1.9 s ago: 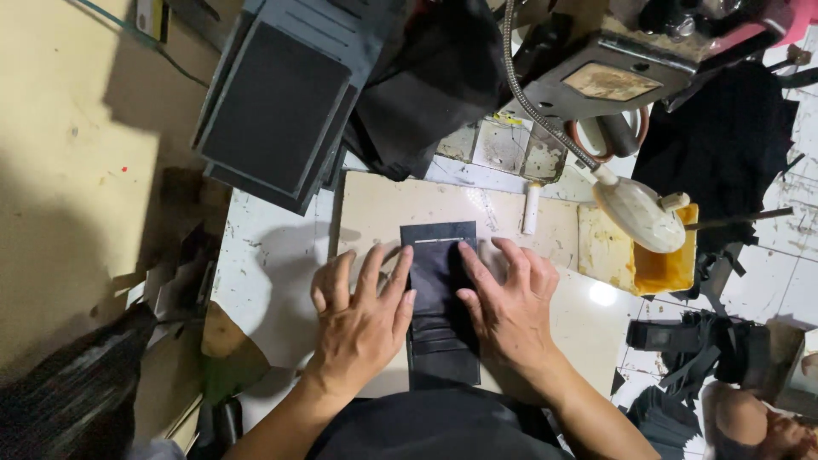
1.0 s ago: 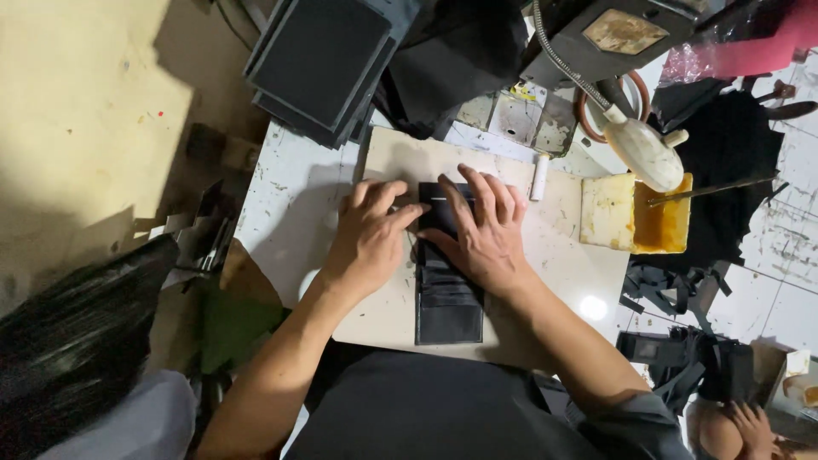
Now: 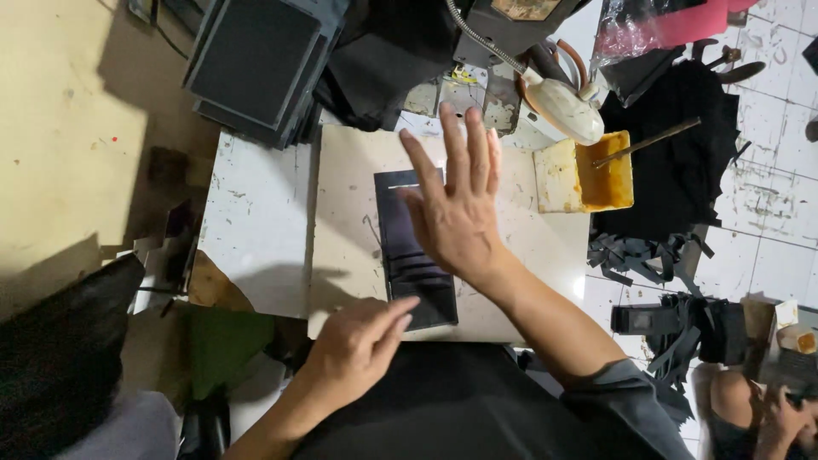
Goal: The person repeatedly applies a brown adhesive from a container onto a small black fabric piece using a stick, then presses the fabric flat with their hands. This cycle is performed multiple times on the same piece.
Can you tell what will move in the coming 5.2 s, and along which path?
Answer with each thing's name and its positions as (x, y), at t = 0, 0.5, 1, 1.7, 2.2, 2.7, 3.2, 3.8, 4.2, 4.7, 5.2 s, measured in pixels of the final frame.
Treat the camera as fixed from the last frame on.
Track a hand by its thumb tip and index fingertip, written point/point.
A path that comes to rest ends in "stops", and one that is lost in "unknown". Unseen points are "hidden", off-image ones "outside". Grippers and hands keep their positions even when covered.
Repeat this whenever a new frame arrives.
black slotted wallet panel: (414, 250) (414, 250) (394, 252) (356, 226) (357, 223) (377, 233) (387, 237) (401, 227) (404, 223) (376, 222) (364, 223)
white glue applicator stick: (484, 158) (484, 158) (484, 158) (484, 158) (487, 154) (552, 186) (598, 171) (605, 175) (602, 182) (545, 224) (436, 191)
left hand: (404, 317)/(415, 299) (384, 254)/(352, 214) (398, 203)/(372, 152) (415, 283)/(416, 265) (384, 220)/(383, 185) (380, 242)/(366, 198) (376, 228)/(371, 211) (393, 221)/(387, 197) (400, 230)/(391, 196) (410, 235)/(394, 194) (408, 238)/(391, 198)
right hand: (395, 181)/(406, 130) (553, 202)/(513, 142) (438, 276)/(433, 239) (418, 247)/(413, 140) (470, 185)/(475, 158) (550, 200)/(558, 188) (600, 171)/(604, 154) (615, 171)/(620, 157) (618, 175)/(620, 156) (548, 214)/(553, 208) (436, 188)/(434, 175)

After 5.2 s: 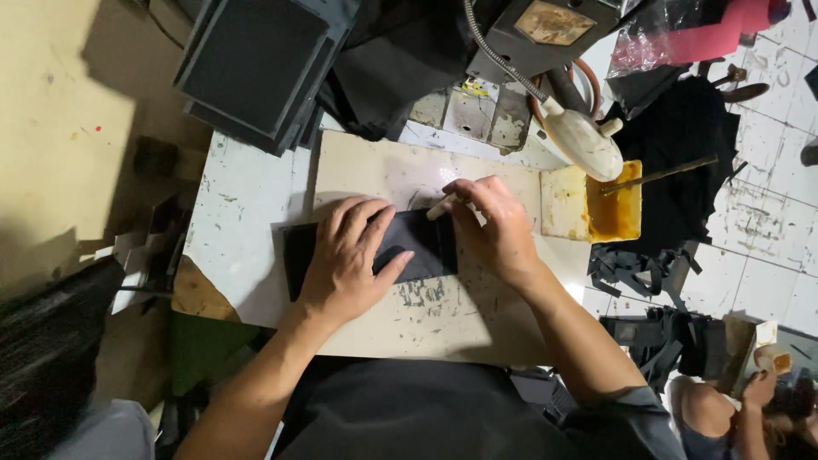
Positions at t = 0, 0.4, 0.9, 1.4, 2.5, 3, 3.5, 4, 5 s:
black slotted wallet panel: (371, 253) (368, 252) (368, 253) (368, 254) (370, 251) (366, 249) (367, 249) (373, 264) (423, 275)
white glue applicator stick: (446, 206) (447, 233) (439, 212) (444, 220) (449, 266) (451, 264) (465, 263) (590, 238) (561, 269)
left hand: (410, 252)/(396, 208) (404, 247)/(395, 207) (404, 249)/(394, 210) (403, 248)/(393, 211) (400, 245)/(395, 207) (401, 248)/(396, 204) (398, 249)/(391, 208) (405, 263)/(404, 226) (381, 209)/(379, 172)
right hand: (445, 201)/(445, 188) (448, 230)/(441, 216) (436, 204)/(432, 194) (440, 218)/(437, 206) (448, 267)/(444, 258) (450, 262)/(445, 252) (462, 259)/(461, 250) (595, 238)/(607, 231) (566, 260)/(567, 247)

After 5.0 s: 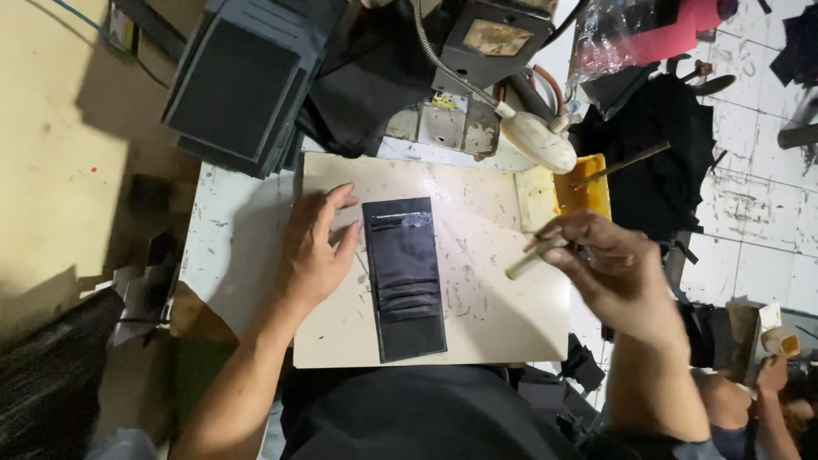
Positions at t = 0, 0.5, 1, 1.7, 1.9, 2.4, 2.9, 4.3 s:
white glue applicator stick: (532, 258) (440, 214) (446, 258) (380, 229) (380, 240) (448, 232) (482, 166) (480, 177)
left hand: (361, 220)/(355, 185) (363, 226)/(359, 178) (363, 224)/(357, 175) (346, 232)/(354, 181) (346, 235)/(354, 180) (345, 219)/(355, 178) (353, 182)/(343, 149) (357, 63)/(365, 57)
right hand: (536, 249)/(534, 236) (441, 208)/(441, 196) (444, 251)/(440, 241) (380, 224)/(375, 222) (377, 234)/(374, 230) (446, 235)/(441, 227) (470, 199)/(474, 177) (408, 108)/(403, 129)

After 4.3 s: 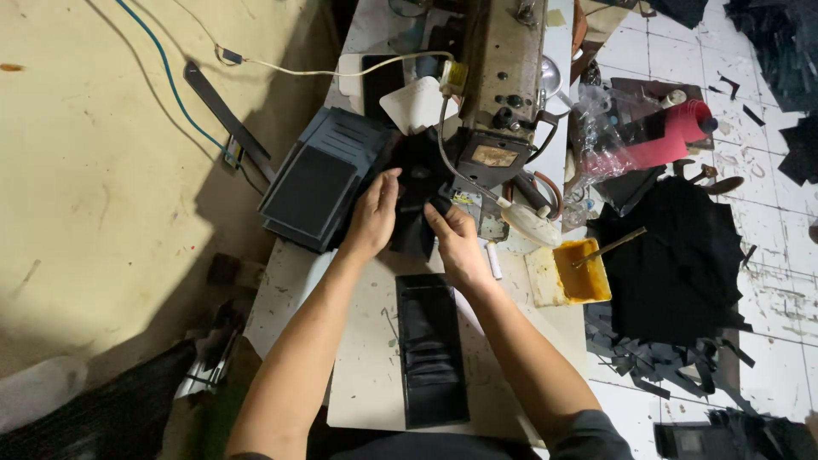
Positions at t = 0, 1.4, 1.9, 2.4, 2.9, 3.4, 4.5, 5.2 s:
black fabric lining piece: (413, 217) (452, 381) (427, 355) (427, 342) (426, 339) (427, 340) (427, 348) (422, 350)
left hand: (391, 172)/(397, 166) (427, 380)/(416, 386) (400, 314)/(392, 326) (408, 306)/(395, 318) (410, 305)/(395, 318) (410, 305)/(394, 318) (411, 334)/(401, 299) (384, 311)/(399, 293)
right hand: (429, 203)/(425, 219) (492, 372)/(487, 383) (444, 311)/(452, 317) (443, 301)/(452, 308) (443, 300)/(453, 308) (444, 304)/(443, 295) (440, 289)/(465, 244) (419, 306)/(447, 253)

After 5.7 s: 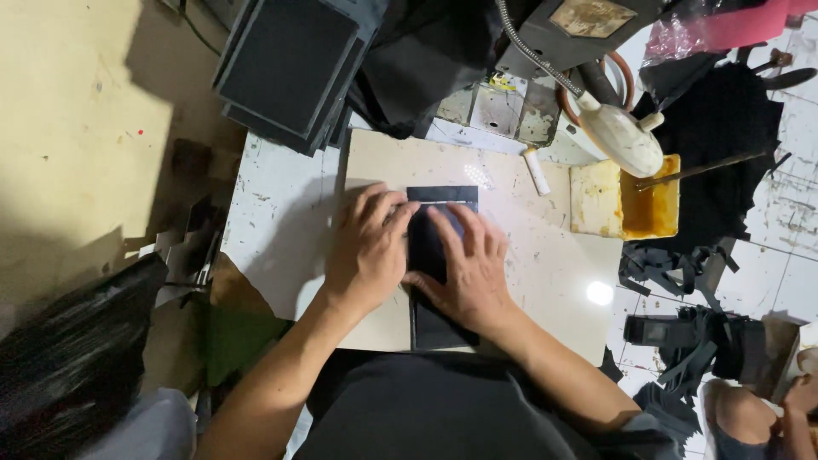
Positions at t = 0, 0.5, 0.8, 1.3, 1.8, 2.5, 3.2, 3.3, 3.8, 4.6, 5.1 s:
black slotted wallet panel: (444, 268) (442, 270) (444, 272) (447, 269) (454, 273) (463, 286) (464, 285) (465, 284) (382, 239) stops
black fabric lining piece: (444, 277) (442, 281) (444, 280) (449, 279) (458, 283) (469, 296) (470, 296) (470, 295) (375, 241) stops
left hand: (399, 229)/(417, 205) (462, 342)/(469, 304) (456, 334)/(465, 293) (434, 235)/(393, 184) (434, 235)/(378, 182) (448, 245)/(424, 199) (450, 242)/(426, 198) (449, 237)/(426, 195) (451, 246)/(462, 207) (455, 315)/(458, 281) (428, 257)/(433, 233)
right hand: (402, 279)/(429, 207) (438, 175)/(447, 109) (391, 168)/(389, 116) (496, 232)/(503, 197) (488, 240)/(509, 200) (486, 237)/(516, 187) (487, 233)/(512, 186) (485, 230)/(509, 188) (517, 234)/(538, 199) (452, 229)/(455, 128) (515, 185)/(542, 140)

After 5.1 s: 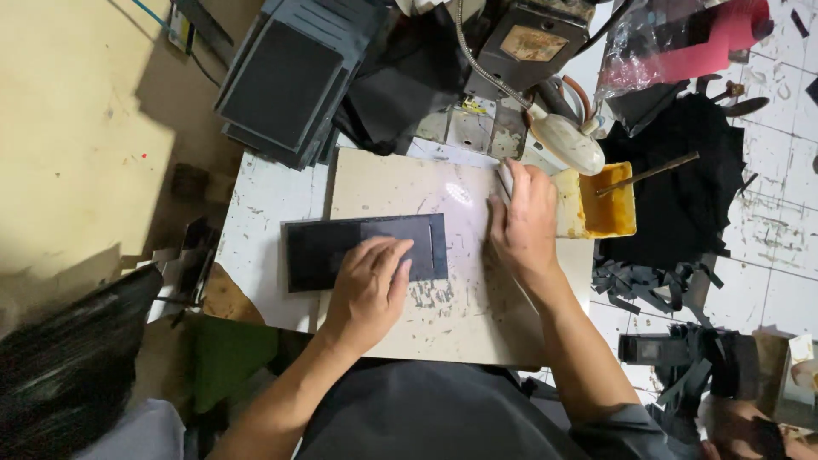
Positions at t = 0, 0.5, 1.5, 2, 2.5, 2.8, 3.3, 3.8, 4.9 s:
black slotted wallet panel: (367, 252) (369, 248) (373, 265) (387, 269) (383, 268) (379, 264) stops
white glue applicator stick: (506, 180) (504, 193) (515, 264) (500, 277) (478, 296) (561, 274) (610, 210) (600, 209) (452, 208)
black fabric lining piece: (359, 253) (361, 249) (367, 269) (379, 273) (376, 273) (373, 269) (373, 262) stops
left hand: (409, 262)/(413, 240) (426, 275)/(429, 244) (420, 251)/(410, 231) (428, 260)/(432, 234) (428, 261)/(434, 237) (423, 253)/(429, 228) (418, 247)/(422, 209) (410, 264)/(396, 220) (415, 263)/(407, 219)
right hand: (487, 197)/(506, 155) (509, 204)/(500, 198) (518, 259)/(504, 255) (507, 274)/(493, 268) (469, 302)/(460, 298) (559, 281)/(552, 265) (610, 214)/(616, 196) (603, 203)/(611, 188) (450, 207)/(448, 194)

